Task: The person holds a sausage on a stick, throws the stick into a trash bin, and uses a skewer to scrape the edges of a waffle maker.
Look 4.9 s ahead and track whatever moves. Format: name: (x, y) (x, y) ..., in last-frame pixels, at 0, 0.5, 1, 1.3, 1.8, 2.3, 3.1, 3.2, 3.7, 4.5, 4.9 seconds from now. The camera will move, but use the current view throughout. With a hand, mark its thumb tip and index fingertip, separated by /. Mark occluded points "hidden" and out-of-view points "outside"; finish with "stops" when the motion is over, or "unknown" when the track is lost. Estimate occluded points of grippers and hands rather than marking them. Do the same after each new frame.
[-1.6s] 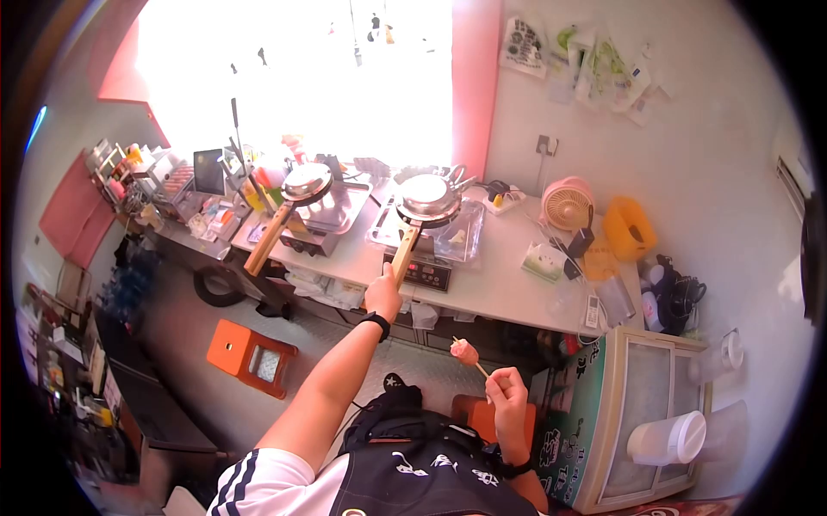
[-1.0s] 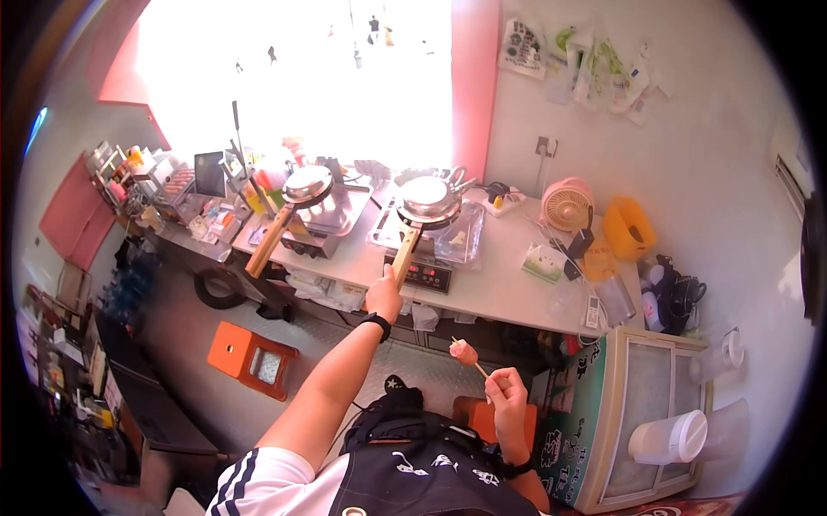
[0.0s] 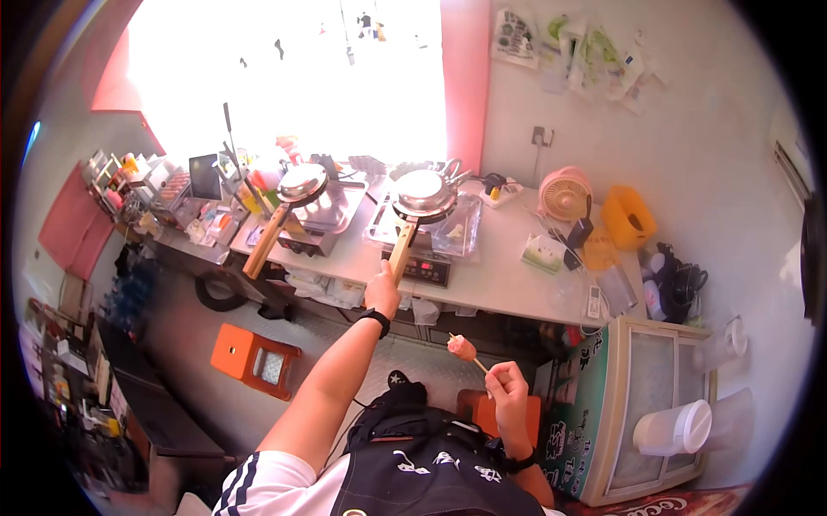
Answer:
sausage on a wooden stick: (468, 353) (468, 353) (467, 353) (465, 354) (464, 354) (465, 354) (452, 369) (455, 366) (458, 359) (501, 424) (520, 494)
right hand: (488, 371)/(492, 372) (489, 371)/(492, 372) (487, 372)/(490, 374) (484, 373)/(489, 374) (486, 371)/(489, 374) (486, 371)/(490, 374) (478, 375)/(476, 387) (479, 376)/(476, 387) (475, 379)/(478, 382) (535, 376)/(536, 376) (531, 451)/(531, 435)

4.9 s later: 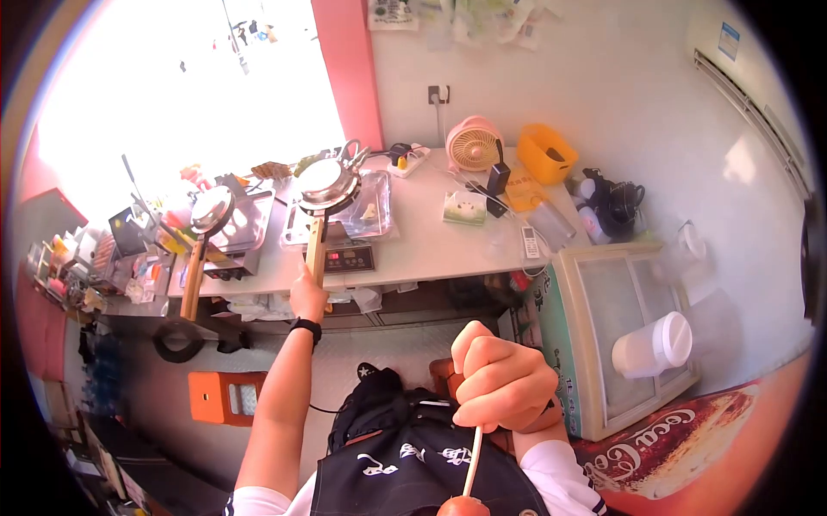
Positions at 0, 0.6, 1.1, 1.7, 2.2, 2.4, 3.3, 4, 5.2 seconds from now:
sausage on a wooden stick: (469, 484) (464, 489) (458, 487) (443, 486) (438, 485) (441, 483) (438, 486) (437, 476) (471, 415)
right hand: (467, 435)/(462, 418) (459, 437)/(449, 424) (445, 418)/(442, 419) (436, 413)/(430, 405) (432, 440)/(418, 411) (435, 436)/(419, 410) (440, 442)/(421, 412) (443, 426)/(415, 403) (493, 362)/(475, 344)

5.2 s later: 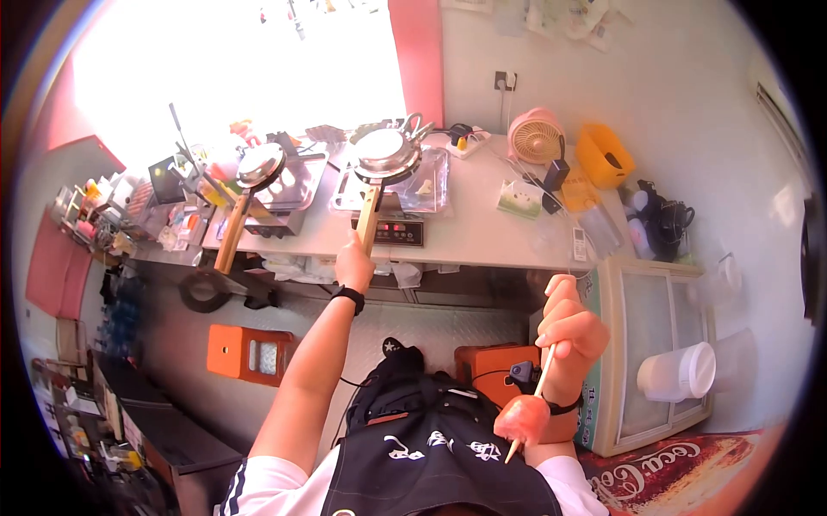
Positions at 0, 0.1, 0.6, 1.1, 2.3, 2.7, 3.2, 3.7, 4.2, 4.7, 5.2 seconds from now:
sausage on a wooden stick: (527, 413) (528, 382) (517, 324) (513, 319) (509, 315) (508, 314) (503, 314) (496, 316) (491, 316) stops
right hand: (562, 362)/(541, 340) (556, 344)/(545, 330) (533, 323)/(526, 333) (530, 323)/(522, 331) (526, 321)/(517, 330) (525, 320)/(517, 330) (522, 323)/(516, 331) (516, 323)/(510, 331) stops

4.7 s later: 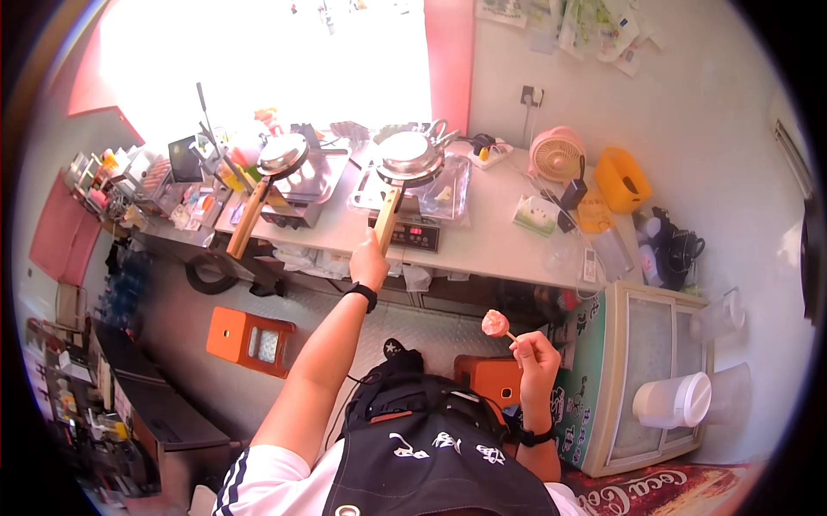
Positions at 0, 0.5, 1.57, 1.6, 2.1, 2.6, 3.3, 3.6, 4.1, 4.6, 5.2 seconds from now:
sausage on a wooden stick: (499, 326) (498, 327) (493, 328) (493, 328) (477, 330) (457, 336) (446, 334) (441, 334) (429, 339) (406, 339) (180, 365)
left hand: (376, 253)/(371, 235) (376, 252)/(371, 235) (378, 255)/(371, 234) (378, 254)/(371, 234) (376, 253)/(371, 234) (377, 254)/(371, 234) (378, 254)/(371, 235) (380, 255)/(371, 237) (382, 249)/(368, 235) (391, 248)/(389, 254) (270, 381)/(266, 375)
right hand: (520, 335)/(514, 344) (521, 333)/(514, 344) (517, 337)/(511, 345) (517, 336)/(511, 345) (504, 338)/(500, 349) (488, 342)/(486, 351) (479, 346)/(477, 350) (475, 345)/(472, 348) (461, 350)/(456, 352) (434, 356)/(430, 357) (178, 347)/(185, 337)

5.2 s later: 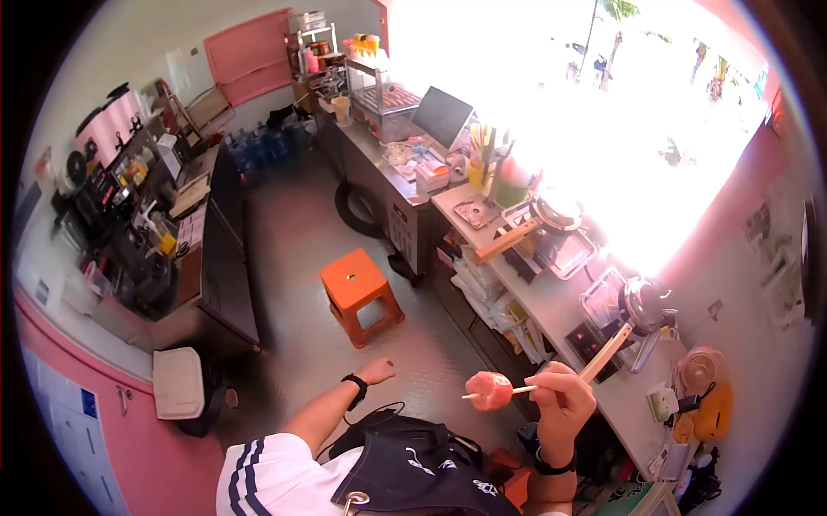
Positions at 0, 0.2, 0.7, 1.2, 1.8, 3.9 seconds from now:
sausage on a wooden stick: (496, 391) (360, 411) (197, 294) (204, 252) (178, 321) hidden
left hand: (394, 372)/(391, 362) (270, 399)/(270, 401) (313, 495)/(319, 498) (278, 429)/(279, 434) (259, 426)/(268, 434) (410, 377)/(410, 374)
right hand: (529, 384)/(532, 374) (389, 356)/(389, 341) (199, 283)/(196, 276) (210, 246)/(210, 248) (189, 308)/(184, 311) (249, 406)/(253, 403)

